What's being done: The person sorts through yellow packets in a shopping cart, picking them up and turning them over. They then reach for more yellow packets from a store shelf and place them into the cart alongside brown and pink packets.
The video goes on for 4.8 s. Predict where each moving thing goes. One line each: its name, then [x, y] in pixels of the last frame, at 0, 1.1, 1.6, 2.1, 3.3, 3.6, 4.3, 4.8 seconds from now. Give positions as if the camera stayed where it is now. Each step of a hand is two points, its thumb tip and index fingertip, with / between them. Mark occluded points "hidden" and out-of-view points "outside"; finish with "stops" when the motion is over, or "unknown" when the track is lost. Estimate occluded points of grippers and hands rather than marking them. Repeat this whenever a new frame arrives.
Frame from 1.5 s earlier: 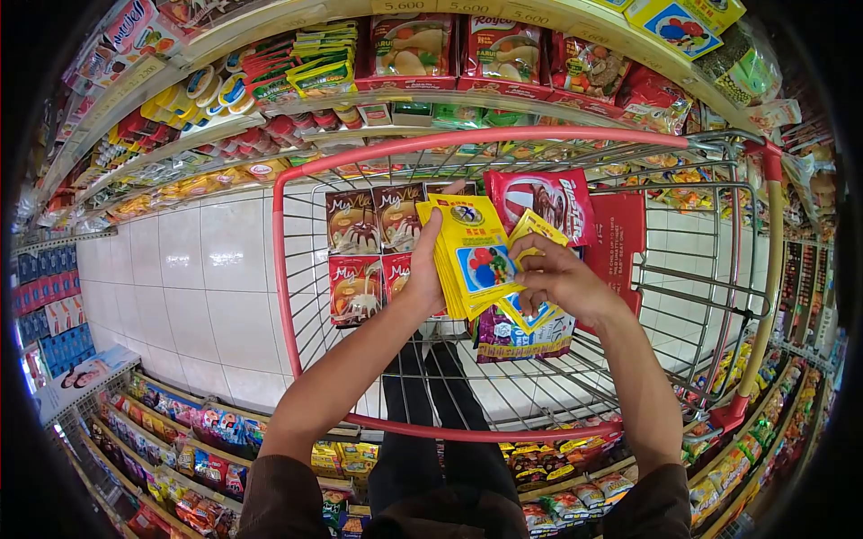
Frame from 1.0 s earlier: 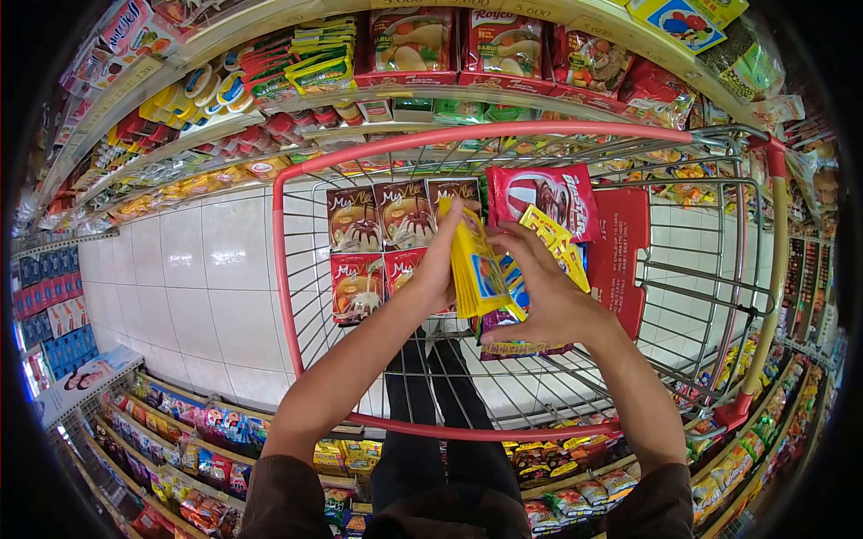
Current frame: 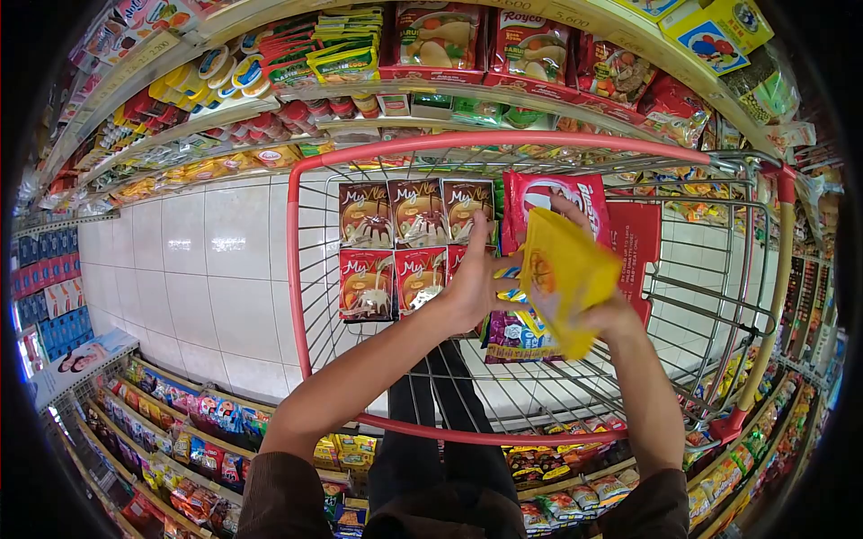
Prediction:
stack of yellow packets: [566, 279] [463, 348] [400, 337] [419, 349] [462, 339] [465, 363] [466, 376] [442, 399]
left hand: [476, 208]/[498, 229] [465, 318]/[485, 303] [415, 302]/[376, 267] [453, 342]/[417, 266] [492, 317]/[455, 265] [483, 319]/[470, 276] [485, 318]/[464, 254] [484, 343]/[455, 261]
right hand: [568, 321]/[555, 204] [444, 428]/[487, 287] [465, 408]/[449, 336] [529, 364]/[466, 306] [445, 381]/[490, 298] [452, 416]/[485, 308] [433, 432]/[477, 300] [433, 483]/[498, 320]

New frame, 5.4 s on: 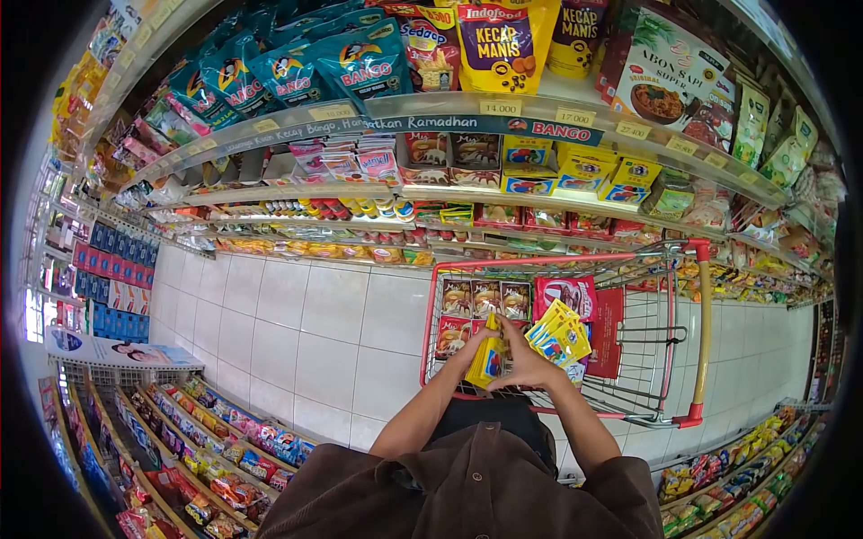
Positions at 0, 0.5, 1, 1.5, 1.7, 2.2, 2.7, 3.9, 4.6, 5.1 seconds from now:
stack of yellow packets: [487, 357] [482, 371] [454, 382] [459, 361] [450, 365] [443, 358] [446, 356] stops
left hand: [497, 332]/[509, 337] [488, 346]/[507, 350] [460, 360]/[484, 358] [433, 347]/[419, 339] [431, 345]/[424, 342] stops
right hand: [488, 387]/[499, 316] [497, 352]/[491, 337] [476, 364]/[466, 353] [479, 355]/[471, 342] [472, 366]/[464, 358] [455, 367]/[451, 361] [453, 373]/[454, 357] [469, 354]/[464, 344] [498, 371]/[496, 368] [455, 358]/[457, 356]

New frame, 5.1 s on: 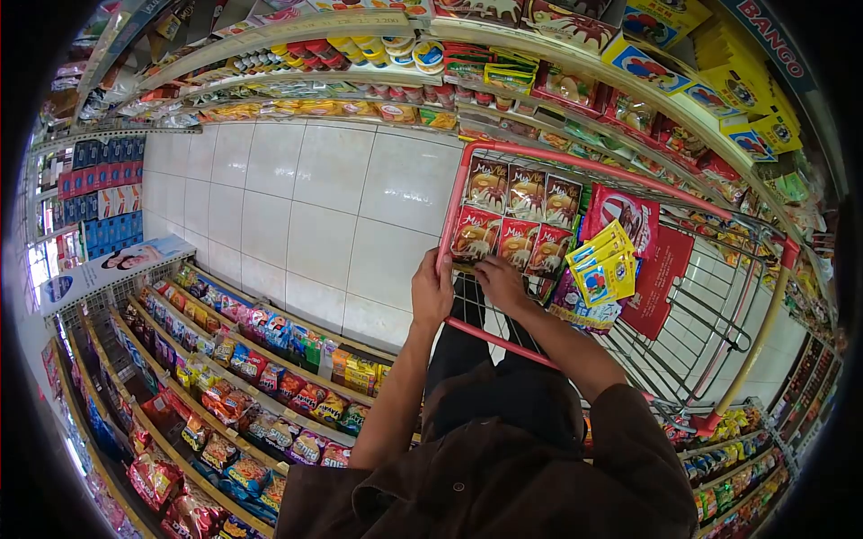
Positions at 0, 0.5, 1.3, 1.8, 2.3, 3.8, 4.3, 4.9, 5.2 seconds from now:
right hand: [477, 271]/[479, 268] [466, 272]/[468, 267] [493, 264]/[495, 258] [460, 279]/[463, 281] [492, 277]/[502, 278] [485, 283]/[487, 281] [486, 285]/[489, 286] [473, 276]/[481, 275] [471, 269]/[474, 272]

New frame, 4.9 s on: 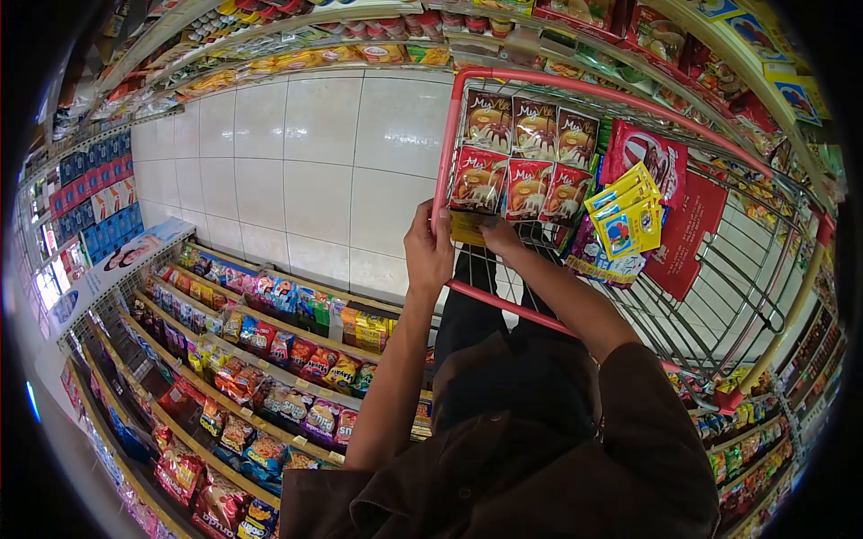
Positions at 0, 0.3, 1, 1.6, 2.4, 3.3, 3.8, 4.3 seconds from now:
stack of yellow packets: [626, 213] [626, 213] [626, 213] [626, 213] [635, 217] [639, 203] [644, 213] [649, 218]
left hand: [443, 208]/[444, 205] [443, 208]/[445, 204] [443, 208]/[445, 204] [442, 209]/[443, 205] [438, 210]/[446, 199] [435, 207]/[443, 200] [434, 208]/[434, 200] [397, 253]/[380, 236]
right hand: [479, 225]/[488, 223] [476, 219]/[480, 221] [473, 234]/[478, 217] [479, 231]/[486, 217] [634, 219]/[668, 248] [605, 192]/[661, 210] [600, 213]/[668, 221] [631, 225]/[681, 234]

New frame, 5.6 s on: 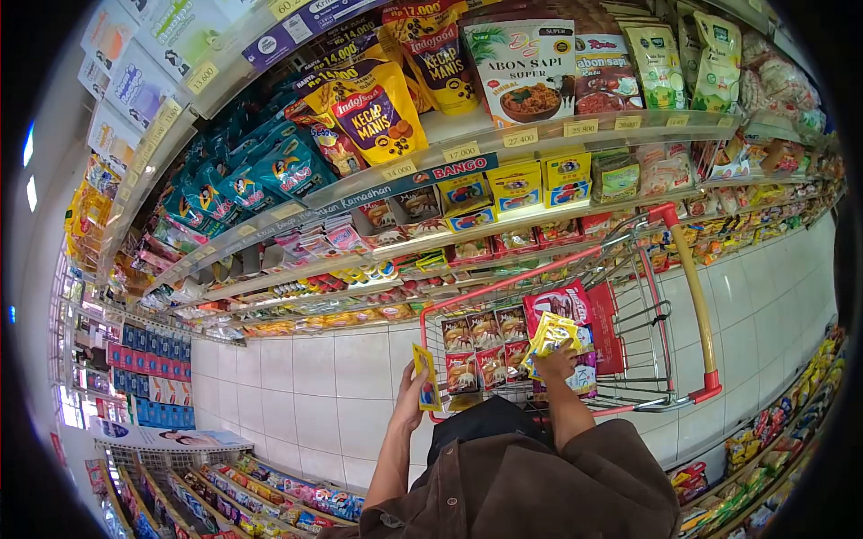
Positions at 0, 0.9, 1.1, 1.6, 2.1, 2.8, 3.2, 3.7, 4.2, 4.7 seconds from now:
stack of yellow packets: [426, 377] [443, 360] [444, 357] [457, 359] [459, 368] [442, 372] [422, 388] [412, 404] [422, 400] [445, 385]
small bunch of yellow packets: [553, 334] [547, 324] [527, 314] [525, 321] [471, 350] hidden hidden hidden hidden hidden
yellow packet: hidden hidden hidden hidden hidden hidden [553, 338] [552, 336] [549, 334] [501, 342]
left hand: [436, 375]/[416, 358] [449, 364]/[449, 354] [452, 362]/[451, 351] [473, 368]/[464, 354] [444, 353]/[470, 341] [407, 351]/[449, 333] [384, 373]/[417, 355] [372, 392]/[402, 375] [380, 386]/[411, 368] [405, 361]/[446, 349]
right hand: [533, 359]/[575, 339] [529, 339]/[565, 309] [510, 330]/[537, 297] [508, 338]/[531, 307] [457, 372]/[480, 332] [463, 364]/[473, 341] [548, 361]/[568, 349] [538, 376]/[550, 332] [535, 371]/[561, 329] [490, 375]/[516, 316]

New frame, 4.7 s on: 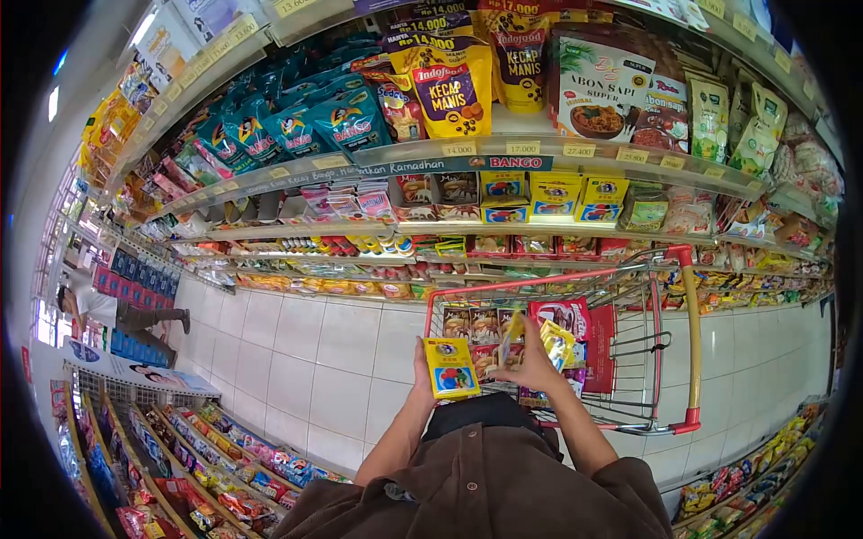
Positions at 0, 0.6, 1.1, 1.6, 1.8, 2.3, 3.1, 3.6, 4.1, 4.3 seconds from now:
stack of yellow packets: [452, 368] [460, 363] [461, 365] [463, 357] [465, 362] [436, 372] [433, 382] [449, 371] stops
yellow packet: [512, 337] [462, 361] hidden hidden hidden hidden hidden hidden hidden hidden
yellow packet: hidden hidden hidden hidden [556, 347] [553, 340] [553, 335] [446, 359] stops
left hand: [413, 337]/[455, 334] [442, 324]/[482, 328] [444, 321]/[481, 328] [449, 321]/[480, 330] [454, 334]/[475, 332] [413, 343]/[442, 339] [408, 354]/[437, 350] [425, 343]/[442, 335] [432, 339]/[445, 333] [422, 335]/[442, 333]
right hand: [496, 367]/[532, 315] [462, 403]/[461, 327] [457, 403]/[461, 323] unknown

